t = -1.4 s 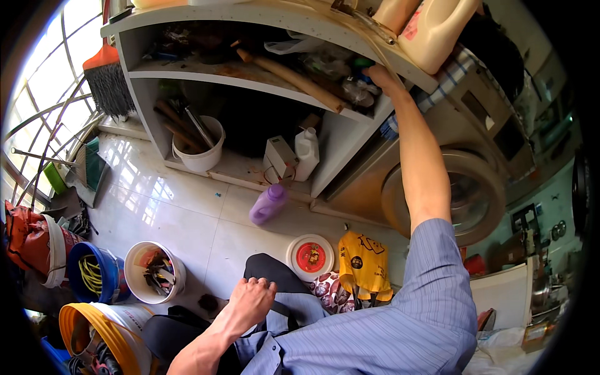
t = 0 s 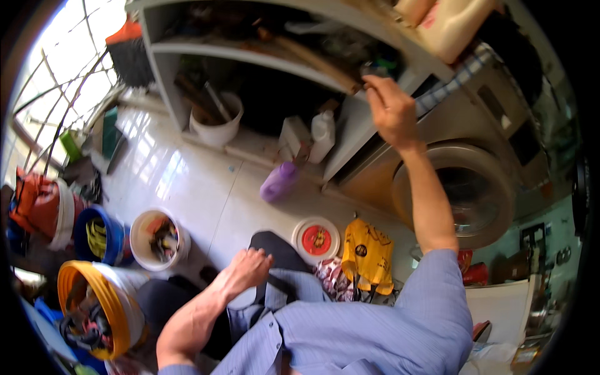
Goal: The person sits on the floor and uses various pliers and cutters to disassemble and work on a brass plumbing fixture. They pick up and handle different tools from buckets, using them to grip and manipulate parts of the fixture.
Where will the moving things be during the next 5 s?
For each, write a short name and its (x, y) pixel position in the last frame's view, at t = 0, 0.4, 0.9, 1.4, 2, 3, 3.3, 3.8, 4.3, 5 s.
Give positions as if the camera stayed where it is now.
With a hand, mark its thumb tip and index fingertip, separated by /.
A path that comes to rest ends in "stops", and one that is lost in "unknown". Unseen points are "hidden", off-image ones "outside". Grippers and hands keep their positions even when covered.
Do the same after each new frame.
white bucket of small hand tools: (159, 240) (159, 240) (159, 240) (156, 244) (213, 197) (225, 180) stops
metal foam gun with brass fitting: (369, 2) (369, 2) (369, 2) (369, 2) (369, 2) (369, 2) outside (240, 99) (210, 265) (223, 260)
left hand: (264, 266)/(264, 262) (259, 274)/(257, 272) (236, 283)/(231, 281) (233, 288)/(230, 283) (243, 297)/(238, 288) (218, 217)/(220, 195) (318, 63)/(335, 20) (160, 106)/(195, 99) (168, 246)/(191, 241) (193, 251)/(206, 250)
right hand: (370, 90)/(366, 81) (302, 177)/(297, 170) (233, 209)/(232, 204) (178, 232)/(184, 235) (234, 203)/(234, 209) (366, 3)/(358, 11) (371, 27)/(366, 28) (293, 158)/(283, 154) (263, 248)/(257, 243) (260, 237)/(253, 230)

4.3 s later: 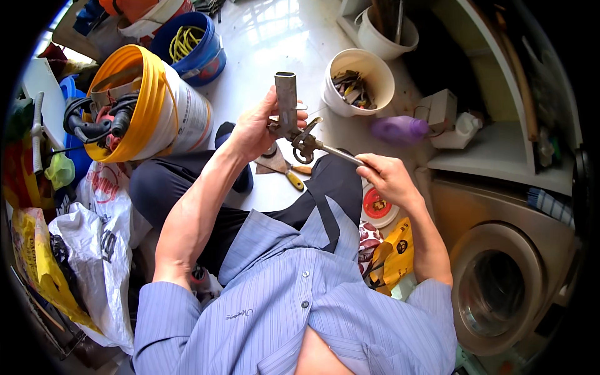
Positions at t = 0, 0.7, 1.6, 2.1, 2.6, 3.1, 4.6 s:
metal foam gun with brass fitting: (300, 138) (312, 144) (317, 128) (319, 135) (324, 138) (328, 143) (350, 128)
left hand: (273, 86)/(299, 101) (289, 112)/(302, 122) (310, 130)/(305, 137) (305, 135)/(306, 145) (310, 141)/(312, 149) (315, 152)/(319, 159) (327, 137)/(345, 147)
right hand: (361, 169)/(358, 159) (366, 156)/(366, 144) (356, 148)/(356, 143) (356, 151)/(360, 148) (361, 158)/(367, 155) (363, 163)/(368, 156) (385, 149)/(389, 145)

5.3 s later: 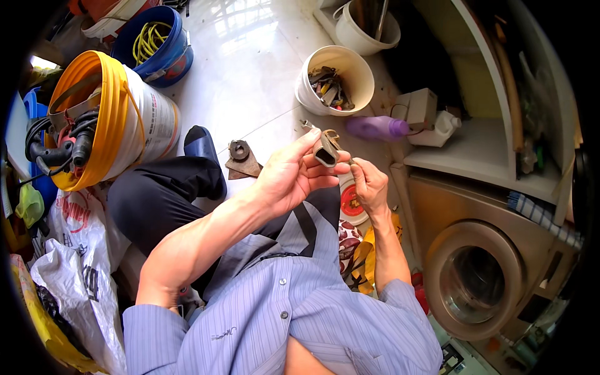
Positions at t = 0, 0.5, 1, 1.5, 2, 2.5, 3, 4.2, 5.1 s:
metal foam gun with brass fitting: (327, 145) (356, 171) (386, 217) (374, 222) (365, 225) (371, 196) (381, 192) (388, 183) (393, 174)
left hand: (308, 131)/(335, 143) (345, 175)/(349, 161) (377, 216)/(382, 203) (365, 220)/(366, 213) (358, 225)/(357, 218) (361, 218)/(363, 191) (366, 205)/(362, 196) (377, 212)/(371, 200) (371, 200)/(376, 186)
right hand: (353, 165)/(354, 160) (386, 188)/(386, 186) (408, 225)/(411, 228) (391, 226)/(395, 226) (383, 230)/(386, 231) (399, 209)/(407, 211) (401, 207)/(411, 206) (405, 209)/(406, 206) (396, 208)/(388, 212)

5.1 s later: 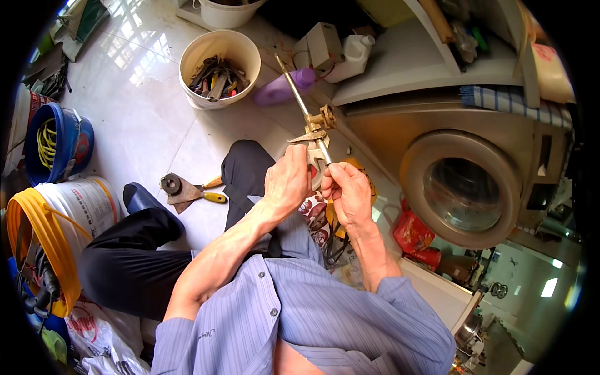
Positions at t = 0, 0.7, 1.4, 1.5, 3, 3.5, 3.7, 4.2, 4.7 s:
metal foam gun with brass fitting: (314, 131) (320, 131) (325, 136) (323, 135) (267, 126) (258, 130) (260, 134) (263, 157) (269, 159)
left hand: (307, 168)/(303, 152) (316, 167)/(310, 145) (316, 170)/(312, 147) (315, 170)/(310, 147) (256, 172)/(242, 135) (258, 178)/(248, 146) (265, 180)/(253, 144) (202, 111)/(210, 100) (238, 128)/(240, 106)
right hand: (334, 165)/(328, 173) (341, 162)/(333, 170) (338, 169)/(331, 173) (337, 168)/(331, 173) (276, 155)/(280, 157) (270, 158)/(272, 160) (275, 160)/(272, 161) (282, 171)/(276, 168) (277, 166)/(269, 160)

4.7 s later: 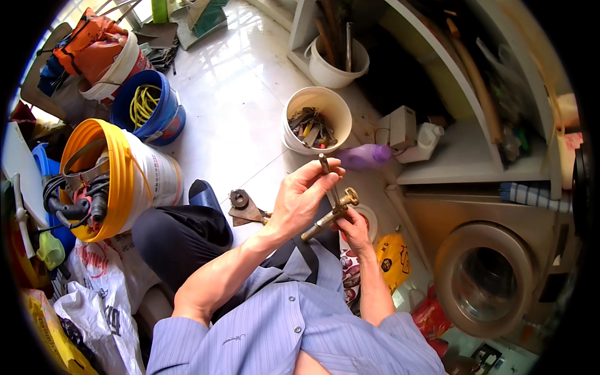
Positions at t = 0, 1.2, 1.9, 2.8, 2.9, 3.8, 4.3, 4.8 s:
metal foam gun with brass fitting: (338, 209) (365, 193) (363, 196) (351, 205) (350, 205) (344, 193) (343, 193) (350, 204)
left hand: (331, 175)/(337, 160) (288, 149)/(297, 150) (290, 153)/(299, 157) (338, 206)/(334, 196) (337, 206)/(333, 196) (339, 203)/(345, 183) stops
right hand: (338, 218)/(333, 211) (386, 207)/(371, 199) (371, 216)/(356, 209) (359, 224)/(347, 220) (360, 221)/(349, 218) (349, 221)/(357, 201) (354, 220)/(358, 197) (352, 218)/(358, 199)

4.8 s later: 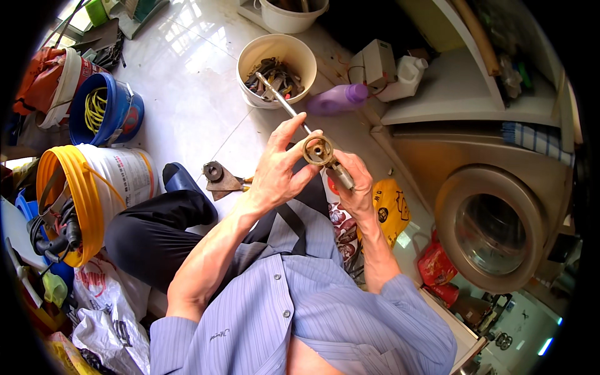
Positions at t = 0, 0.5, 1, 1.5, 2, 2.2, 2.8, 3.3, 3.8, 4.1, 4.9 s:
metal foam gun with brass fitting: (324, 158) (320, 153) (321, 161) (320, 160) (309, 160) (311, 162) (299, 156) (297, 138) (291, 140) (287, 120) (273, 117)
left hand: (314, 164)/(319, 135) (312, 159)/(313, 144) (310, 158)/(309, 153) (307, 160)/(304, 165) (299, 171)/(293, 170) (299, 172)/(293, 163) (289, 165)/(284, 161) (284, 129)/(273, 117) (289, 130)/(282, 140) (288, 120)/(281, 130) (278, 113)/(278, 126)
right hand: (331, 173)/(333, 151) (327, 180)/(331, 159) (326, 185)/(324, 184) (334, 176)/(325, 184) (330, 172)/(317, 176) (361, 152)/(344, 139) (288, 158)/(310, 149) (311, 118)/(315, 126) (314, 105)/(293, 135) (303, 107)/(287, 135) (287, 118)/(285, 128)

